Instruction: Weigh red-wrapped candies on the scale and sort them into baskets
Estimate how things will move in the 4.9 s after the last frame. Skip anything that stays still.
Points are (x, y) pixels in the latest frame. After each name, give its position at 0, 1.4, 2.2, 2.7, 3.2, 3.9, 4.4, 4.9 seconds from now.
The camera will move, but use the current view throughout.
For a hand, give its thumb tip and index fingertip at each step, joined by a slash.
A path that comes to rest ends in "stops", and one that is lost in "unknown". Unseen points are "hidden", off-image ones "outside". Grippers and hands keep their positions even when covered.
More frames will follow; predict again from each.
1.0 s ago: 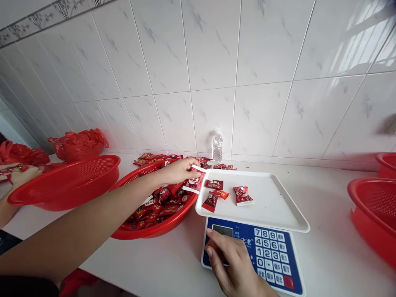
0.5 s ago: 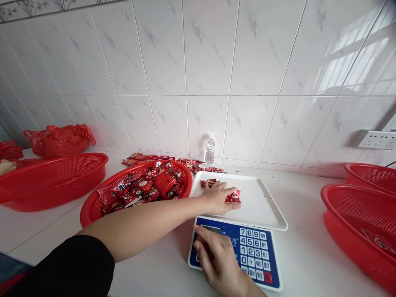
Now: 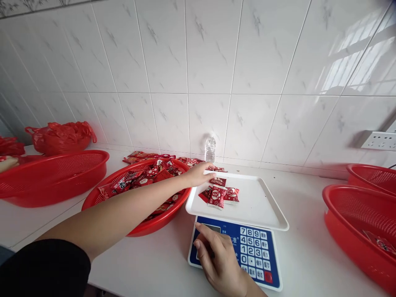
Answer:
small orange-red candy: hidden hidden hidden hidden (150, 189) hidden hidden (206, 183)
left hand: (216, 175)/(216, 170) (152, 218)/(150, 218) unknown
right hand: (200, 246)/(195, 226) (206, 250)/(211, 226) (205, 241)/(201, 222) (205, 240)/(199, 223) (201, 244)/(195, 228) (200, 240)/(193, 226) stops

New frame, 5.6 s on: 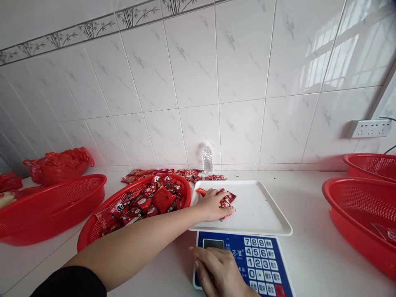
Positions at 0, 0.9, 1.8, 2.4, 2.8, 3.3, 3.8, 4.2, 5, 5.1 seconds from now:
handful of red-wrapped candies: (223, 201) (224, 206) (213, 194) (225, 223) (225, 216) (236, 210) (232, 210) (225, 214) (196, 242) (193, 243)
small orange-red candy: (201, 192) (201, 192) (201, 192) (201, 192) (201, 192) (201, 192) (214, 195) hidden hidden hidden
left hand: (236, 210)/(229, 196) (241, 212)/(233, 196) (221, 184)/(218, 184) (234, 195)/(230, 196) (225, 177)/(240, 195) (223, 187)/(226, 185) (222, 194)/(217, 194) (224, 190)/(233, 195) (216, 211)/(227, 208) (217, 221)/(226, 210)
right hand: (200, 264)/(190, 253) (201, 269)/(188, 264) (206, 255)/(202, 240) (236, 205)/(245, 191) (225, 199)/(231, 185) (241, 200)/(244, 196) (238, 202)/(238, 195) (232, 205)/(232, 197) (219, 245)/(229, 209) (220, 246)/(232, 212)

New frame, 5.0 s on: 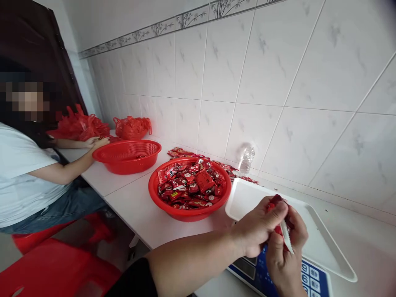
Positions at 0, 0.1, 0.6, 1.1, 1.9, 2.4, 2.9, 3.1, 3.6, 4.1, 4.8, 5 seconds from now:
handful of red-wrapped candies: (280, 219) (279, 217) (252, 224) (240, 228) (134, 134) hidden hidden hidden hidden hidden hidden hidden
bunch of red candy packets: hidden hidden hidden hidden hidden hidden hidden hidden hidden (200, 178) (251, 190) (262, 202)
left hand: (285, 204)/(287, 206) (289, 212)/(287, 207) (273, 246)/(264, 223) (245, 210)/(249, 218) (146, 133)/(142, 131) (190, 164)/(188, 164) (190, 212)/(197, 199) (181, 208)/(193, 201) (189, 205)/(196, 199) (202, 183)/(202, 178) (251, 195)/(249, 184) (257, 200)/(263, 188)
right hand: (275, 234)/(293, 208) (276, 235)/(298, 212) (247, 244)/(263, 218) (244, 255)/(264, 232) unknown

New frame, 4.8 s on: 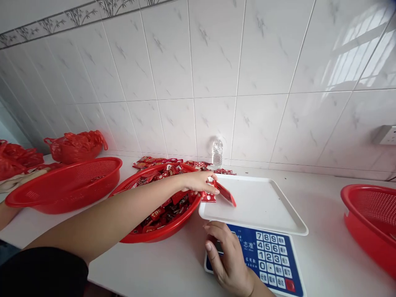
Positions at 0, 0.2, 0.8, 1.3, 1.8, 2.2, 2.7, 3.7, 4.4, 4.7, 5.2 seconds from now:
bunch of red candy packets: (217, 191) (230, 199) stops
red candy with round label: hidden hidden hidden hidden hidden (178, 199) (222, 201) (220, 211) stops
small orange candy packet: hidden hidden hidden hidden hidden (181, 192) (213, 209) (206, 209) stops
left hand: (219, 195)/(218, 183) (227, 197)/(231, 183) (184, 202)/(190, 190) (177, 213)/(174, 211) (176, 221)/(176, 220) (181, 202)/(183, 195) (228, 202)/(226, 184) (224, 211)/(227, 193) (159, 230)/(164, 230) unknown
right hand: (210, 246)/(204, 232) (210, 243)/(204, 230) (209, 248)/(202, 235) (208, 248)/(202, 236) (207, 247)/(201, 235) (206, 247)/(200, 238) (204, 244)/(199, 236) (204, 247)/(197, 240) (203, 248)/(199, 241) stops

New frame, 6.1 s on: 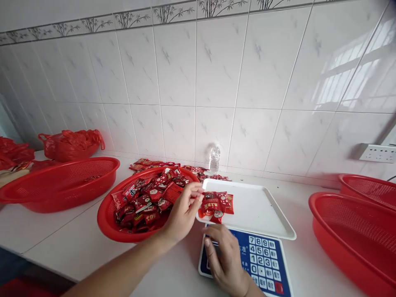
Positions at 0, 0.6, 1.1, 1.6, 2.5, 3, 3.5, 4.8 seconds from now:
bunch of red candy packets: (222, 203) (207, 201) (211, 195) (277, 185) hidden hidden hidden hidden
small orange candy packet: (204, 213) (204, 213) (204, 213) (204, 213) (204, 213) (240, 211) (265, 223) hidden
left hand: (202, 198)/(202, 188) (204, 246)/(206, 236) (204, 244)/(207, 230) (203, 233)/(205, 221) (205, 237)/(210, 235) (204, 239)/(209, 241) (206, 236)/(211, 237) (208, 235)/(212, 231)
right hand: (210, 243)/(203, 234) (198, 209)/(205, 190) (206, 196)/(213, 189) (271, 171)/(278, 171) (215, 210)/(214, 193) (245, 191)/(242, 188) (366, 218)/(371, 213) (231, 217)/(229, 205)

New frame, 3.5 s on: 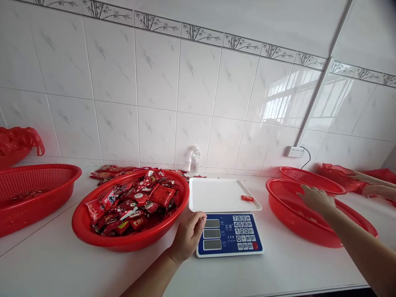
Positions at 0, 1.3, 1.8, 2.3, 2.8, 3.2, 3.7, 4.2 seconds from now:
few small red candies: hidden hidden hidden hidden (194, 185) (220, 184) (228, 194) (230, 197)
large red candy packet: (161, 196) (161, 196) (161, 196) (161, 196) (161, 196) (163, 199) (165, 205) (168, 210)
left hand: (204, 221)/(208, 222) (205, 221)/(207, 218) (172, 209)/(175, 209) unknown
right hand: (296, 188)/(298, 186) (221, 203)/(218, 195) (230, 209)/(226, 205) (233, 210)/(229, 206) (232, 210)/(229, 207) (233, 209)/(229, 206) (232, 208)/(227, 206) (231, 210)/(227, 209)

